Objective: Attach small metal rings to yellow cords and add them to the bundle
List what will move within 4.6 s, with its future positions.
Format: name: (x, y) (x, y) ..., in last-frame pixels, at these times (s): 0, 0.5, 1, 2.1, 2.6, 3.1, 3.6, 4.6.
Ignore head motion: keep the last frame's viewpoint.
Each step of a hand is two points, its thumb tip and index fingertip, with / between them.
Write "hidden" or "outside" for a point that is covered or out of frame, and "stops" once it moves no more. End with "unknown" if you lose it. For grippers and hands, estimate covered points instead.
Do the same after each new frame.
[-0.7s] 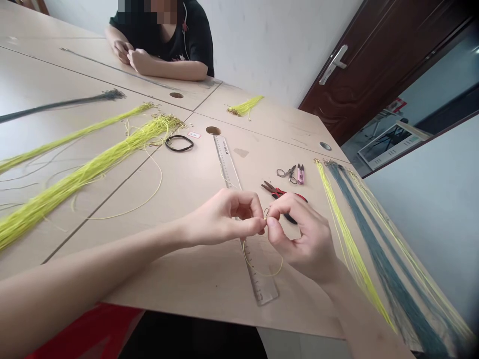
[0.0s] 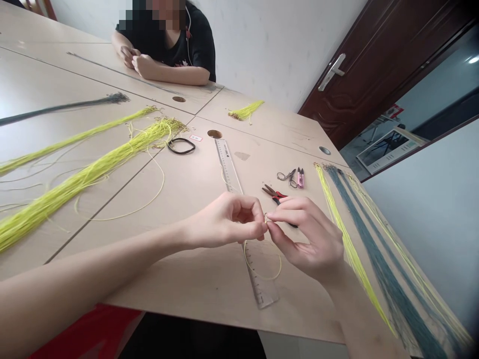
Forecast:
red and black pliers: (278, 195) (278, 195) (278, 195) (285, 213) (282, 216) (280, 216) (283, 211) (264, 215)
yellow cord with metal clasp: (265, 278) (266, 277) (266, 282) (266, 279) (265, 280) (265, 281) (260, 265) (247, 235)
left hand: (265, 235)/(259, 234) (269, 232)/(259, 235) (269, 219)/(260, 226) (264, 213)/(254, 220) (264, 220)/(257, 225) (262, 216)/(253, 222) (258, 211)/(248, 227) (246, 185)/(235, 211)
right hand: (270, 225)/(269, 223) (269, 227)/(270, 232) (280, 210)/(283, 198) (285, 214)/(283, 212) (282, 213)/(279, 214) (277, 214)/(277, 219) (278, 218)/(275, 218) (263, 221)/(268, 229)

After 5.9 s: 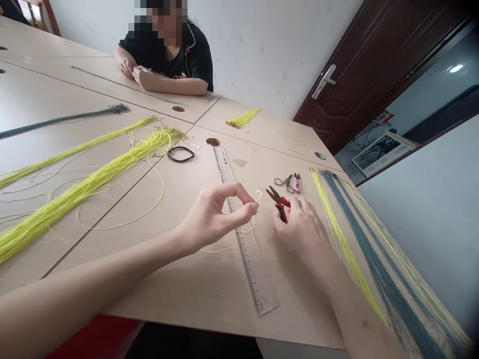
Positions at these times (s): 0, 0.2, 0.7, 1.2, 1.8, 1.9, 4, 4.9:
red and black pliers: (279, 203) (275, 207) (276, 214) stops
clear plastic ruler: (242, 226) (242, 226) (242, 226) (242, 226) (242, 226) (242, 226) (242, 226) (348, 355)
yellow cord with metal clasp: (249, 229) (250, 228) (253, 225) (238, 249) (233, 254) (233, 256) hidden hidden
left hand: (256, 205)/(249, 214) (254, 211)/(248, 219) (257, 214)/(253, 222) (253, 222)/(254, 229) (253, 226)/(253, 232) (254, 227)/(253, 233) unknown
right hand: (279, 211)/(282, 204) (275, 215)/(279, 208) (270, 209)/(272, 205) (266, 218)/(263, 220) (268, 222)/(265, 226) (269, 222)/(265, 227) outside/(246, 301) unknown

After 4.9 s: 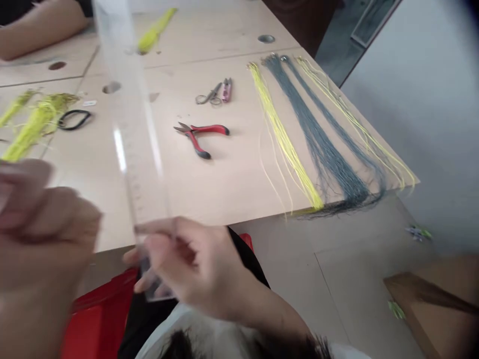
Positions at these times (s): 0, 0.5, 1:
clear plastic ruler: (185, 214) (261, 297) (205, 282)
yellow cord with metal clasp: hidden (88, 253) (71, 284)

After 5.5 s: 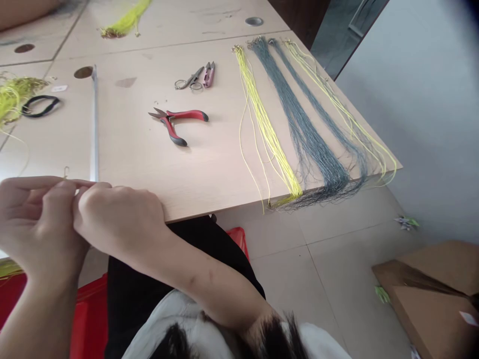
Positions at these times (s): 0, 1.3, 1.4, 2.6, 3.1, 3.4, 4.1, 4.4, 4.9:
clear plastic ruler: (95, 145) (97, 145) (98, 148) (113, 152) (117, 144) stops
yellow cord with metal clasp: (66, 177) (77, 177) (77, 179) (75, 204) (87, 200) (81, 205) (79, 202) (84, 201) (86, 205)
right hand: (76, 199)/(99, 206) (84, 198)/(103, 206) (82, 194)/(105, 203) (88, 190)/(110, 202) (107, 183)/(118, 193) (63, 187)/(93, 196) (75, 202)/(96, 210) (86, 197)/(94, 208) (95, 201)/(89, 209)

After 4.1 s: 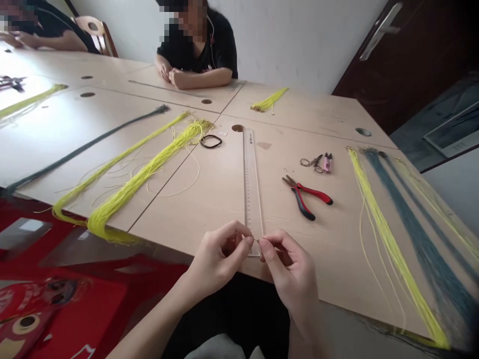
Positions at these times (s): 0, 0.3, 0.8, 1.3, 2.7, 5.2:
yellow cord with metal clasp: (255, 241) (259, 243) (258, 246) (259, 247) (259, 249) (413, 215)
left hand: (250, 239)/(247, 250) (254, 244)/(252, 255) (253, 248)/(255, 255) (254, 251)/(258, 254) (251, 254)/(255, 256) unknown
right hand: (260, 244)/(258, 252) (266, 243)/(265, 253) (265, 246)/(265, 253) (266, 246)/(265, 254) (265, 248)/(263, 255) (387, 138)/(390, 137)

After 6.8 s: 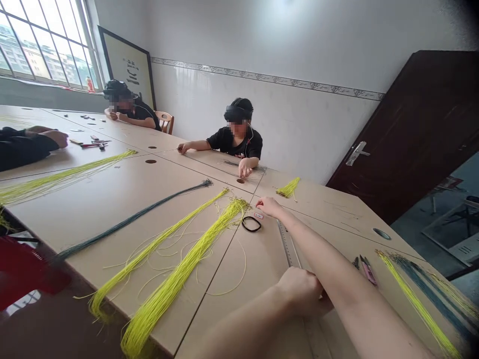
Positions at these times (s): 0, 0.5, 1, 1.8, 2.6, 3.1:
yellow cord with metal clasp: hidden hidden hidden (266, 188) (373, 286) hidden
left hand: (328, 303)/(320, 297) (331, 302)/(332, 281) (327, 303)/(328, 287) (323, 286)/(312, 285) (397, 234)/(390, 256) unknown

